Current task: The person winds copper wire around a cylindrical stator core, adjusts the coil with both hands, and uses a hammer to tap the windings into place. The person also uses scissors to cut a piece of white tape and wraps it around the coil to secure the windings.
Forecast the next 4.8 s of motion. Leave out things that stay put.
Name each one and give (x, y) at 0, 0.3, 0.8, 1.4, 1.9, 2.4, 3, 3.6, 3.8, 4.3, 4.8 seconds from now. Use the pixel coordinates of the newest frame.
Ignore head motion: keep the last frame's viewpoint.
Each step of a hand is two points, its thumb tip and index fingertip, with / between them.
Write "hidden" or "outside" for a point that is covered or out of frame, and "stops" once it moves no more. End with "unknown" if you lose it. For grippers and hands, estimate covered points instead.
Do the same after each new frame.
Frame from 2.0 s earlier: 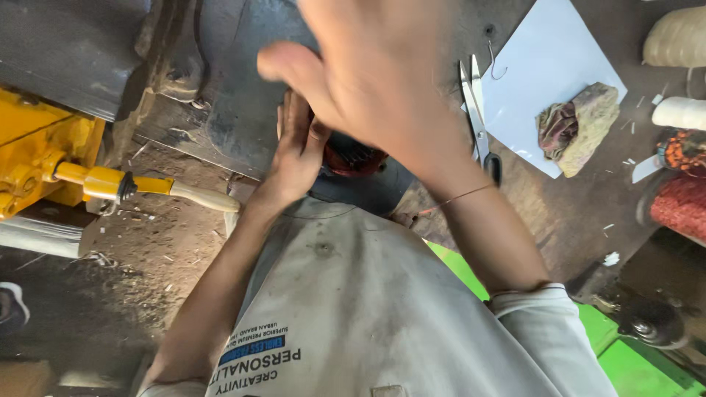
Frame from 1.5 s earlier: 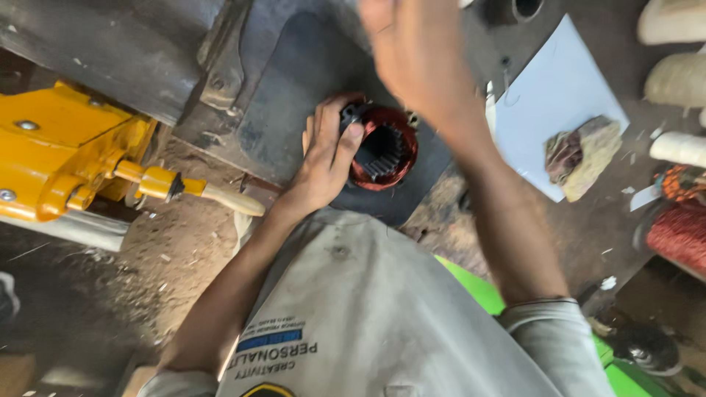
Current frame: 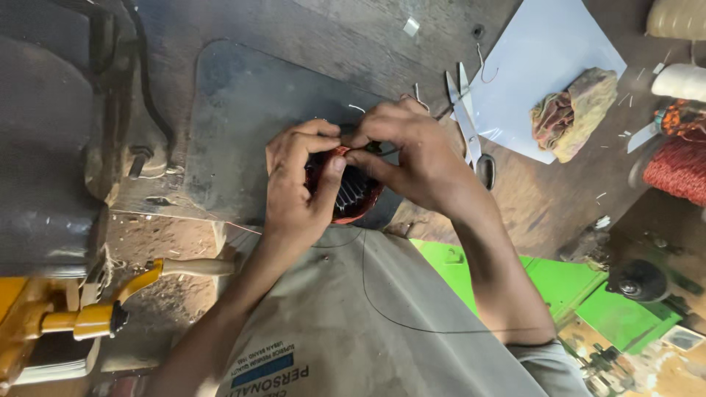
stator core with copper windings: (344, 184) (346, 189) (346, 191) (343, 194) (360, 192) (353, 173) (354, 155) (344, 176) (347, 174) (336, 175) (345, 175)
thin flat metal strip: (439, 115) (437, 117) (403, 160) (399, 42) (399, 42) (366, 48) (330, 56) (373, 59) (389, 60) (431, 63) (448, 104)
thin copper wire strand: (370, 298) (372, 292) (416, 234) (424, 174) (430, 124) (403, 320) (390, 298) (374, 271) (377, 268) (388, 265) (391, 261)
left hand: (339, 159)/(335, 143) (342, 157)/(337, 145) (364, 165)/(363, 137) (313, 200)/(296, 161) (338, 136)/(343, 119) (328, 139)/(328, 106) (385, 205)/(408, 185) (313, 170)/(301, 154) (319, 164)/(307, 154) (308, 167)/(300, 160) (320, 162)/(309, 165)
right hand: (356, 161)/(360, 147) (356, 163)/(357, 146) (368, 231)/(374, 194) (388, 176)/(380, 142) (544, 126)/(542, 112) (360, 213)/(387, 161) (466, 166)/(460, 156) (515, 174)/(498, 157) (484, 150)/(437, 134) (342, 155)/(326, 141) (366, 161)/(348, 144)

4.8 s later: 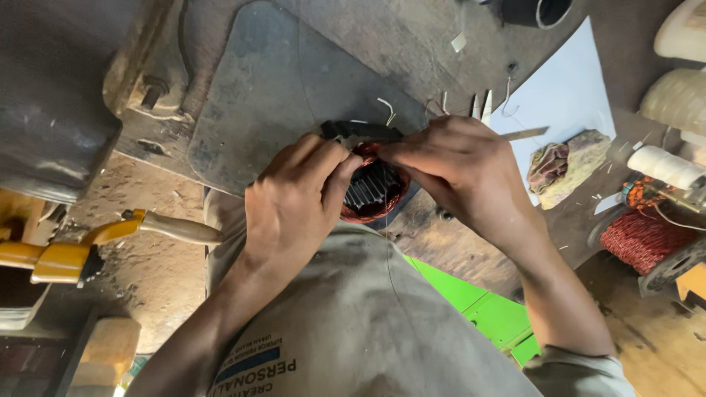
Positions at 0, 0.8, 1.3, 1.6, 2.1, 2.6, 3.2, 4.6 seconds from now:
stator core with copper windings: (370, 179) (376, 178) (379, 183) (374, 180) (367, 173) (364, 164) (372, 170) (372, 171)
thin flat metal strip: (496, 138) hidden hidden (467, 160) (482, 132) (434, 152) hidden (487, 189)
thin copper wire strand: (390, 276) (436, 283) (435, 314) (435, 330) (398, 321) (389, 308) (397, 300) hidden
left hand: (355, 161)/(342, 161) (394, 130)/(382, 130) (378, 166)/(381, 146) (376, 160)/(385, 148) (360, 147)/(365, 135) (353, 144)/(361, 133) (382, 136)/(396, 118) (373, 144)/(365, 135)
right hand: (402, 172)/(392, 150) (401, 168)/(397, 155) (429, 189)/(432, 184) (402, 187)/(409, 170) (392, 202)/(385, 177) (374, 219)/(364, 188) (415, 169)/(410, 145) (393, 157)/(391, 140)

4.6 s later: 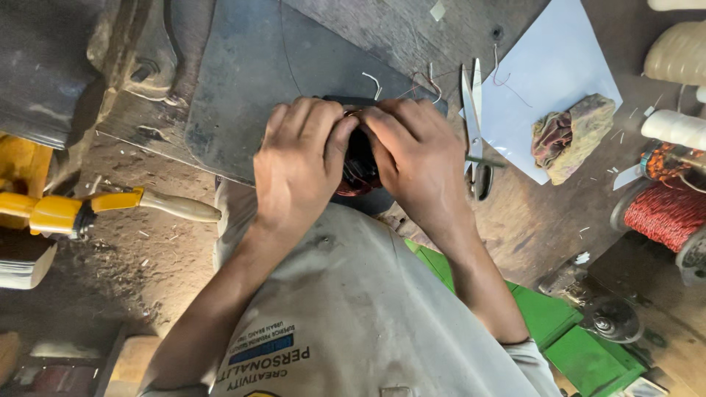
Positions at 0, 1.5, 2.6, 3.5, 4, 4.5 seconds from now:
stator core with copper windings: (355, 152) (351, 158) (355, 161) (331, 175) (333, 186) (342, 164)
thin copper wire strand: hidden (373, 264) hidden hidden hidden (379, 279)
left hand: (350, 121)/(341, 113) (353, 128)/(337, 120) (332, 169)/(321, 147) (326, 178)/(290, 131) (327, 170)/(298, 133) (330, 136)/(300, 94)
right hand: (371, 134)/(365, 114) (393, 144)/(377, 124) (327, 102)/outside (237, 97)/outside (212, 105)/outside (346, 142)/(338, 106)

